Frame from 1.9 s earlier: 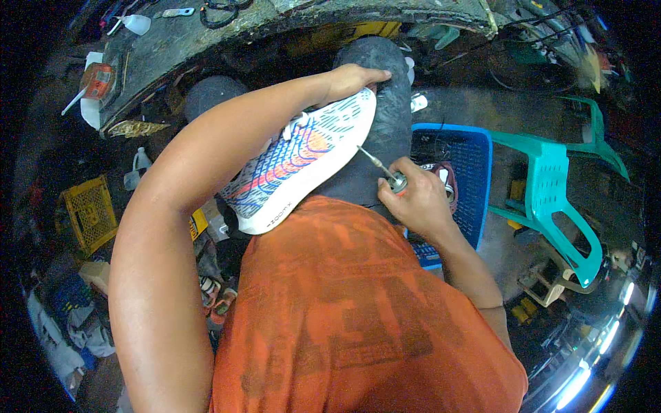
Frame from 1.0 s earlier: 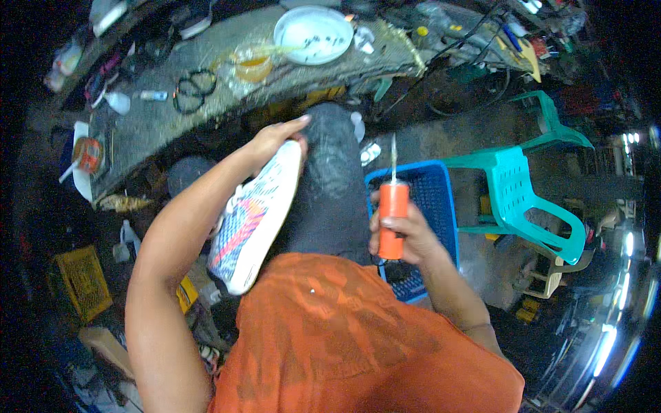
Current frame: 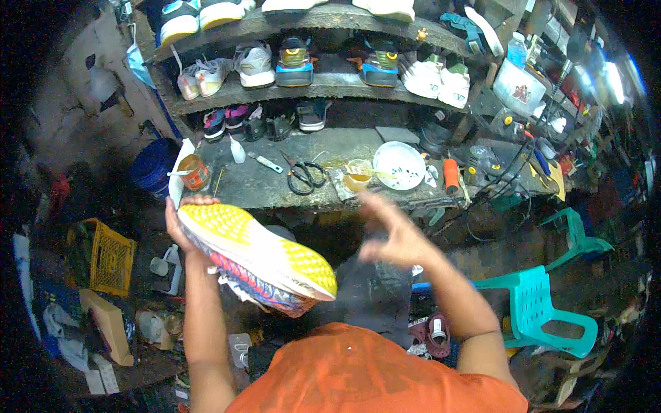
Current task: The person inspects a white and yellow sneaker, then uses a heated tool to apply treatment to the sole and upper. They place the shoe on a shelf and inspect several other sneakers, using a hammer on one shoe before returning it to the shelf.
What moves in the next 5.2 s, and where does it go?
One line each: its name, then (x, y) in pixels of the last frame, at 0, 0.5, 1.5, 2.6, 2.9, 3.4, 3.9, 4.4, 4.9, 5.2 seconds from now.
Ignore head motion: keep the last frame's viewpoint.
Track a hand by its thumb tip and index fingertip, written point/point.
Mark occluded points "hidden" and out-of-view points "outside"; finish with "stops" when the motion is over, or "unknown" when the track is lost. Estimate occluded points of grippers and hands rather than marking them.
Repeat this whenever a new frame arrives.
white patterned sneaker with yellow sole: (258, 258) (312, 230) (473, 59) (429, 4) (434, 4) (434, 4) (434, 4) (434, 4) (434, 4) hidden
grey striped sneaker: (294, 4) (294, 4) (294, 4) (294, 4) (294, 4) (294, 4) (294, 4) outside (352, 111) (320, 241)
left hand: (169, 198)/(195, 206) (207, 189)/(234, 185) (281, 232)/(279, 219) (297, 230)/(296, 219) (260, 228)/(264, 240) (294, 270)/(280, 247) unknown
right hand: (372, 253)/(372, 196) (409, 238)/(367, 222) (502, 95)/(486, 74) (426, 15)/(450, 22) (409, 31)/(416, 33) (372, 14)/(375, 15) (271, 20)/(327, 8) (299, 1)/(313, 3) (390, 196)/(387, 166) (377, 272)/(379, 230)

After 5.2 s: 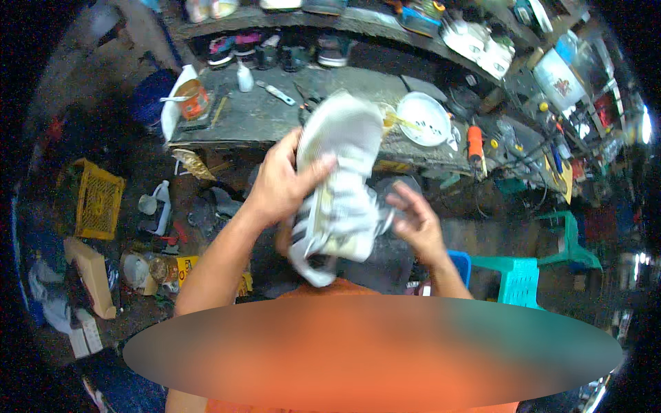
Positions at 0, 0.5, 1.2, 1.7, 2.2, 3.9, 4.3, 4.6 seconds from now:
grey striped sneaker: (336, 186) (352, 241) (356, 235) (316, 217) (318, 218) (360, 216) (367, 206) (354, 203)
left hand: (335, 159)/(325, 138) (356, 249)/(354, 206) (361, 237)/(362, 215) (277, 163)/(289, 144) (302, 167)/(307, 145) (373, 211)/(375, 176) (380, 233)/(380, 187) (358, 209)/(366, 166)
right hand: (392, 231)/(397, 184) (373, 243)/(375, 200) (361, 240)/(368, 217) (333, 234)/(340, 179) (329, 236)/(337, 192) (382, 208)/(348, 181) (378, 228)/(357, 182) (372, 196)/(341, 176)

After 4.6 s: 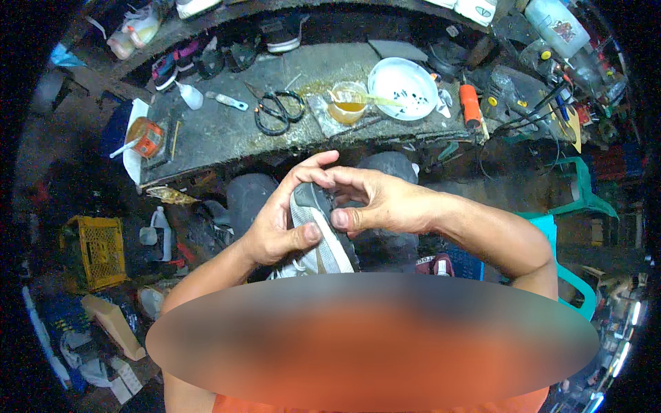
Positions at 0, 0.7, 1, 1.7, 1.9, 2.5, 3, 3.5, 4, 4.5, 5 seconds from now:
grey striped sneaker: (318, 237) (319, 267) (334, 288) (307, 274) (311, 281) (309, 256) (285, 224) outside hidden hidden hidden
left hand: (322, 247)/(331, 178) (339, 296)/(336, 215) (343, 321)/(352, 241) (319, 271)/(312, 209) (330, 285)/(316, 228) (305, 236)/(298, 170) (207, 145)/(226, 127) (226, 191)/(231, 160) (269, 221)/(263, 207) (291, 219)/(277, 194) (280, 219)/(267, 199)
right hand: (336, 228)/(308, 189) (346, 288)/(313, 203) (357, 298)/(312, 225) (315, 250)/(290, 205) (324, 277)/(300, 223) (311, 222)/(298, 179) (330, 291)/(329, 219) unknown

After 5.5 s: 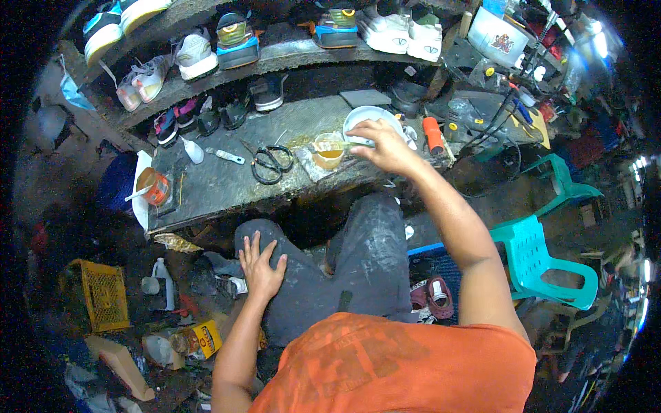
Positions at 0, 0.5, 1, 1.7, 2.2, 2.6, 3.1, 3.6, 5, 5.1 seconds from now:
grey striped sneaker: outside outside outside outside outside outside outside (175, 26) (301, 266) (302, 266)
yellowish glue brush: (336, 146) (331, 132) (348, 84) (342, 191) (337, 131) (342, 134) stops
grey square sheet: (366, 98) (366, 98) (366, 98) (324, 141) stops
left hand: (283, 258)/(273, 244) (279, 242)/(262, 222) (325, 164)/(304, 145) (271, 149)/(270, 144) (266, 140)/(262, 137) (131, 13)/(146, 16) outside (167, 99)/(145, 82) (295, 223)/(270, 188) (296, 223)/(278, 194)
right hand: (355, 153)/(350, 136) (343, 141)/(343, 128) (358, 101)/(359, 93) (340, 174)/(332, 154) (342, 148)/(352, 116) (374, 169)/(378, 156) (363, 219)/(370, 204) (366, 213)/(370, 204) (311, 283)/(310, 258) (313, 283)/(310, 259)

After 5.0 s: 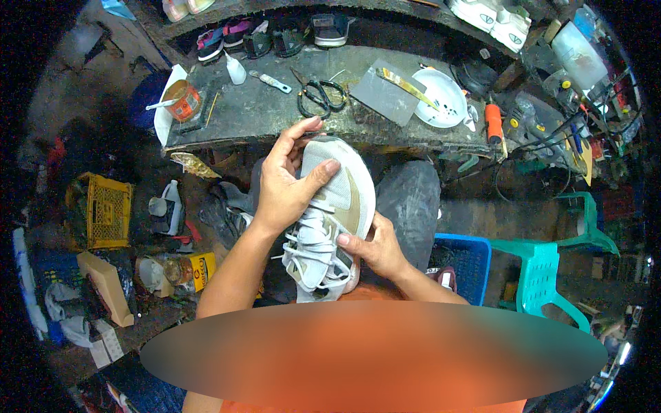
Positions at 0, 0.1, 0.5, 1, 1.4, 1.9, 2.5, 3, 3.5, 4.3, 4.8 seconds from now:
grey striped sneaker: (330, 217) (332, 217) (318, 219) (343, 227) (343, 219) (389, 244) (357, 208) outside hidden hidden hidden
left hand: (338, 166)/(318, 121) (338, 166)/(325, 129) (311, 179)/(304, 131) (356, 223)/(332, 131) (376, 175)/(332, 111) (390, 246)/(381, 196) (356, 184)/(357, 171) (335, 134)/(322, 83) (301, 141)/(297, 124) (315, 183)/(312, 176) (304, 180)/(305, 176)
right hand: (335, 238)/(339, 210) (337, 239)/(339, 211) (320, 268)/(346, 196) (365, 207)/(374, 194) (369, 213)/(375, 155) (438, 234)/(431, 173) (401, 166)/(403, 121) outside unknown

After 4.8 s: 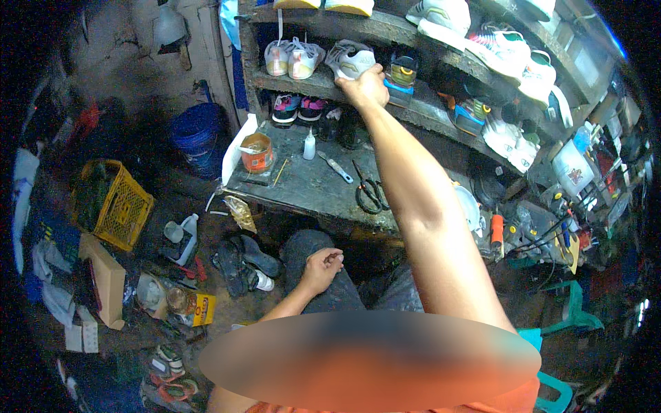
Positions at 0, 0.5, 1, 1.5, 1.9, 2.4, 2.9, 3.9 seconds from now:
grey striped sneaker: (351, 60) (349, 219) (368, 301) (392, 309) (396, 314) (393, 317) (390, 310) (380, 328)
left hand: (340, 258)/(340, 254) (326, 193)/(343, 191) (366, 275)/(359, 244) (416, 301)/(417, 283) (420, 312)/(423, 294) (417, 319)/(418, 298) (405, 317)/(411, 286) (412, 335)/(407, 311)
right hand: (335, 79)/(377, 69) (365, 305)/(388, 262) (378, 297)/(386, 265) (431, 284)/(401, 294) (428, 296)/(406, 310) (423, 302)/(401, 306) (423, 289)/(391, 304) (410, 318)/(404, 327)

